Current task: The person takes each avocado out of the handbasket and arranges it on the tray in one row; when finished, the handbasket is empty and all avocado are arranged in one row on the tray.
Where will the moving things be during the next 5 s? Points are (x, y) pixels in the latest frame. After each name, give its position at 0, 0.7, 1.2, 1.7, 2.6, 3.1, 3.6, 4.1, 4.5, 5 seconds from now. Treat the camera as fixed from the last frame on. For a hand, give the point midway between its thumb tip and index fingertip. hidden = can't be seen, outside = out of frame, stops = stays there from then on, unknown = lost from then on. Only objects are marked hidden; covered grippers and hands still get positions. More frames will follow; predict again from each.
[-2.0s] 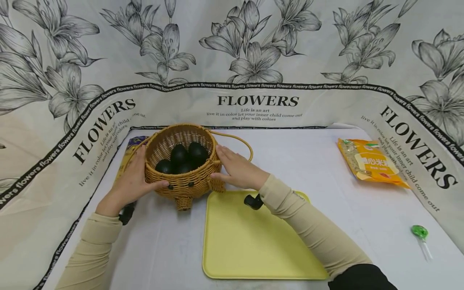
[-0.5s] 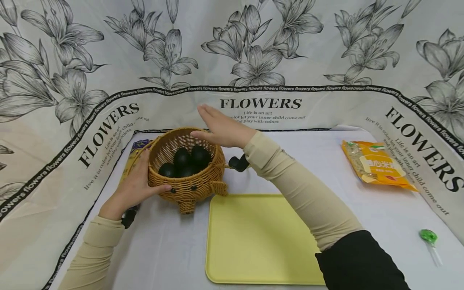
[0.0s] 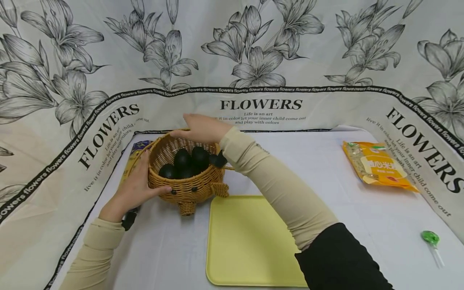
dark green avocado: (201, 158) (201, 158) (201, 158) hidden hidden hidden hidden (183, 148) (182, 141) (185, 134)
right hand: (185, 123) (184, 137) (189, 147) (201, 157) (197, 159) (197, 158) (196, 155) (189, 149) (187, 140) (190, 132)

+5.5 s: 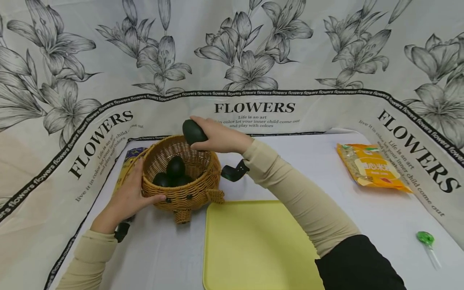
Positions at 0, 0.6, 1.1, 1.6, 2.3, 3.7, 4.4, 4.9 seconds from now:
dark green avocado: (195, 134) (213, 131) (234, 136) (252, 141) (294, 161) (308, 171) (309, 187) (308, 196)
right hand: (198, 130) (215, 128) (236, 132) (254, 138) (295, 159) (310, 167) (312, 183) (312, 193)

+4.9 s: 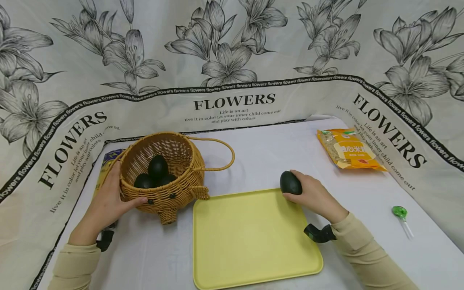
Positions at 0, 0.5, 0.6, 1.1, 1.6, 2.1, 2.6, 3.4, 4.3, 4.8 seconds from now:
dark green avocado: (291, 184) (289, 189) (289, 188) (286, 190) (286, 190) (292, 196) stops
right hand: (294, 181) (293, 185) (292, 185) (291, 187) (290, 185) (293, 174) (288, 157) (248, 133) (177, 131) (161, 137)

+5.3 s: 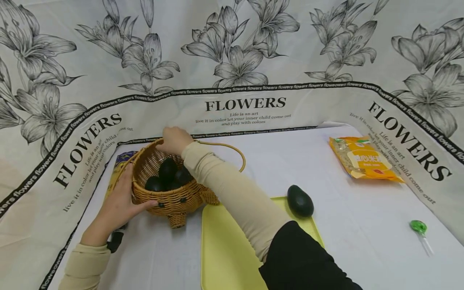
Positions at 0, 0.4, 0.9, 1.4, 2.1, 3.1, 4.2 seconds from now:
dark green avocado: (168, 170) (168, 170) (168, 170) (168, 170) (163, 177) (160, 174) (160, 148)
right hand: (169, 147) (170, 151) (170, 160) (168, 168) (167, 173) (166, 170) (164, 149)

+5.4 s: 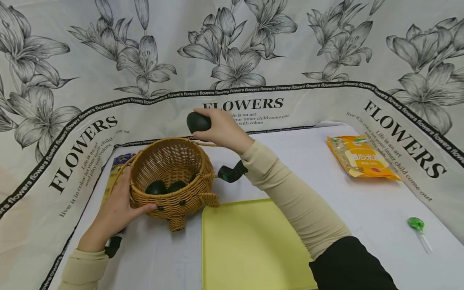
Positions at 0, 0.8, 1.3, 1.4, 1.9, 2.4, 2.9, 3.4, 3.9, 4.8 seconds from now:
dark green avocado: (199, 122) (234, 126) (256, 135) (259, 136) (274, 146) (280, 151) (281, 163) (279, 174) (273, 186) (268, 193)
right hand: (200, 122) (235, 124) (257, 131) (261, 133) (276, 143) (282, 147) (283, 159) (280, 170) (275, 182) (271, 191)

